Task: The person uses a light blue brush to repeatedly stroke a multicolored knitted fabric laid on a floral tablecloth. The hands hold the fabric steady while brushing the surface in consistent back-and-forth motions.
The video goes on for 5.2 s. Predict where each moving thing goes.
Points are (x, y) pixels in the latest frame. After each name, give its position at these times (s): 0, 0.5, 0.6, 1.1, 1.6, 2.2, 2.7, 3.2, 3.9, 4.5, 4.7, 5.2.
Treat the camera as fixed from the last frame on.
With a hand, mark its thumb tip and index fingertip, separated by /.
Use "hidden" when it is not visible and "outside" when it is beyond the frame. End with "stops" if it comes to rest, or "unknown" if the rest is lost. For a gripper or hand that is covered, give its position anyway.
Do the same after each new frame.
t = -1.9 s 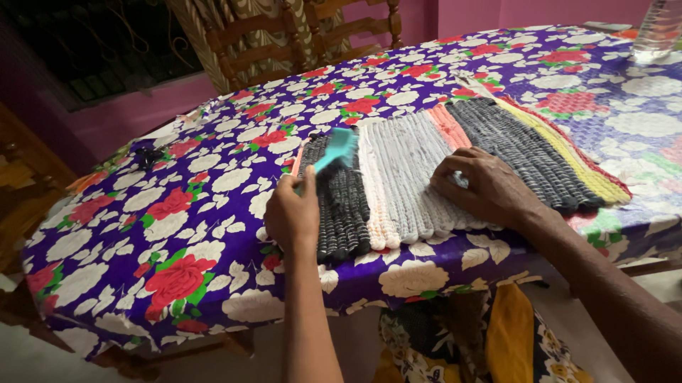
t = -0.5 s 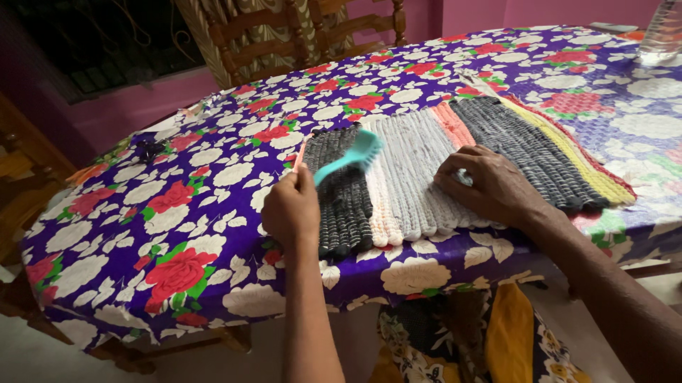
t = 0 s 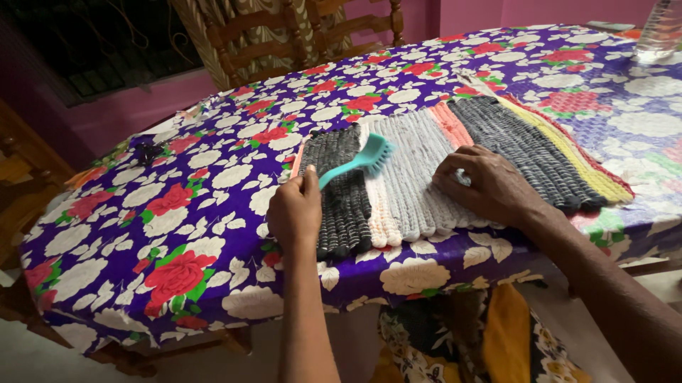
light blue scrub brush: (356, 163) (359, 160) (351, 160) (368, 153) (342, 140) (343, 145) (339, 149) (329, 153) (350, 149) (369, 155) (357, 154) (350, 155)
left hand: (312, 166)/(312, 198) (334, 170)/(322, 188) (325, 171)/(314, 190) (336, 168)/(327, 187) (331, 168)/(323, 185) (330, 172)/(325, 180) (326, 173)/(317, 175) (319, 172)/(309, 170) (328, 172)/(322, 169) (335, 171)/(329, 170) (326, 174)/(318, 174) (332, 173)/(324, 169)

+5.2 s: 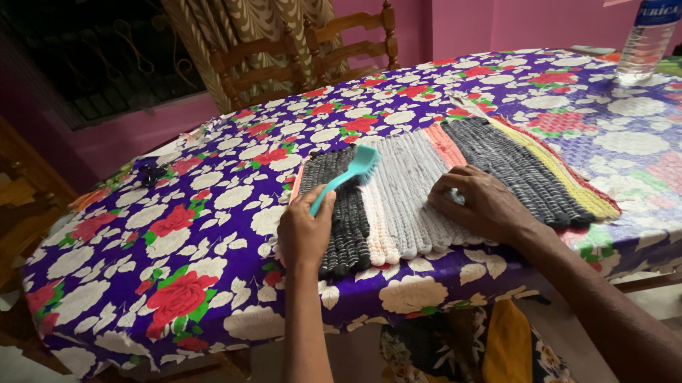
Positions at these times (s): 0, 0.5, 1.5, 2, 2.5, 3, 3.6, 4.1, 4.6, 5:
light blue scrub brush: (348, 174) (360, 177) (359, 178) (365, 179) (338, 172) (317, 171) (352, 177) stops
left hand: (331, 192)/(323, 188) (342, 193)/(333, 186) (337, 192)/(330, 190) (339, 193)/(334, 190) (324, 191)/(320, 191) (309, 189)/(302, 189) (335, 192)/(328, 194) (338, 194)/(331, 194) (327, 188)/(325, 199) (335, 191)/(328, 202)

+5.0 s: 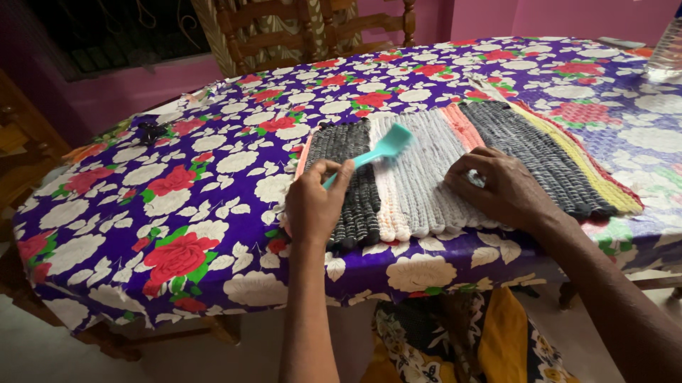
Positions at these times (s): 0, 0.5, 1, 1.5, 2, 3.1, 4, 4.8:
light blue scrub brush: (372, 155) (376, 139) (375, 138) (383, 140) (387, 142) (402, 149) (383, 147) (384, 150)
left hand: (349, 165)/(339, 176) (366, 145)/(347, 154) (358, 151)/(344, 166) (369, 152)/(353, 164) (378, 158)/(364, 167) (381, 158)/(363, 180) (377, 165)/(357, 178) (379, 166)/(361, 182)

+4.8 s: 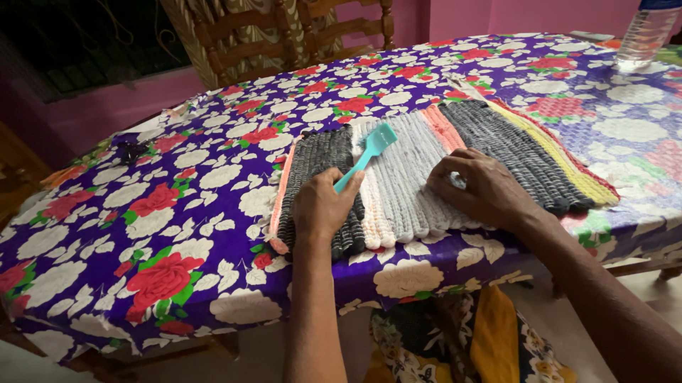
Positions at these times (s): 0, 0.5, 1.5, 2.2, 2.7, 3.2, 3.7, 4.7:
light blue scrub brush: (365, 157) (368, 160) (358, 154) (323, 160) (327, 161) (351, 165) (327, 163) (350, 163)
left hand: (361, 173)/(345, 190) (364, 172)/(349, 186) (349, 166)/(334, 189) (320, 170)/(306, 194) (323, 174)/(310, 201) (341, 180)/(325, 204) (321, 176)/(310, 200) (334, 180)/(323, 207)

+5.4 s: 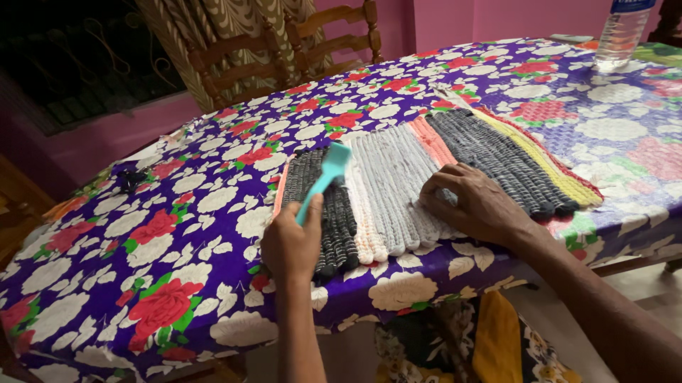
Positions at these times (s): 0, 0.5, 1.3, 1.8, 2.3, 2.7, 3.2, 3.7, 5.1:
light blue scrub brush: (323, 182) (338, 184) (311, 183) (336, 184) (317, 181) (327, 185) (330, 185) (333, 185) (355, 191)
left hand: (319, 196)/(310, 222) (330, 199)/(316, 224) (310, 196)/(300, 220) (326, 201)/(313, 227) (311, 198)/(304, 223) (320, 199)/(309, 222) (323, 200)/(311, 227) (327, 201)/(313, 224) (342, 206)/(327, 233)

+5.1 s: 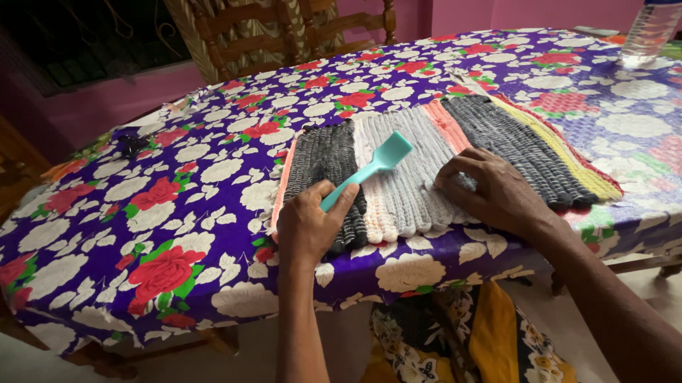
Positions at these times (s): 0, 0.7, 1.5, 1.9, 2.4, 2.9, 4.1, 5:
light blue scrub brush: (368, 171) (353, 166) (347, 163) (347, 164) (349, 165) (350, 167) (315, 162) (323, 167)
left hand: (354, 186)/(334, 213) (345, 182)/(326, 206) (339, 181)/(323, 200) (341, 182)/(325, 209) (343, 183)/(326, 202) (345, 185)/(327, 201) (314, 174)/(306, 199) (320, 182)/(308, 205)

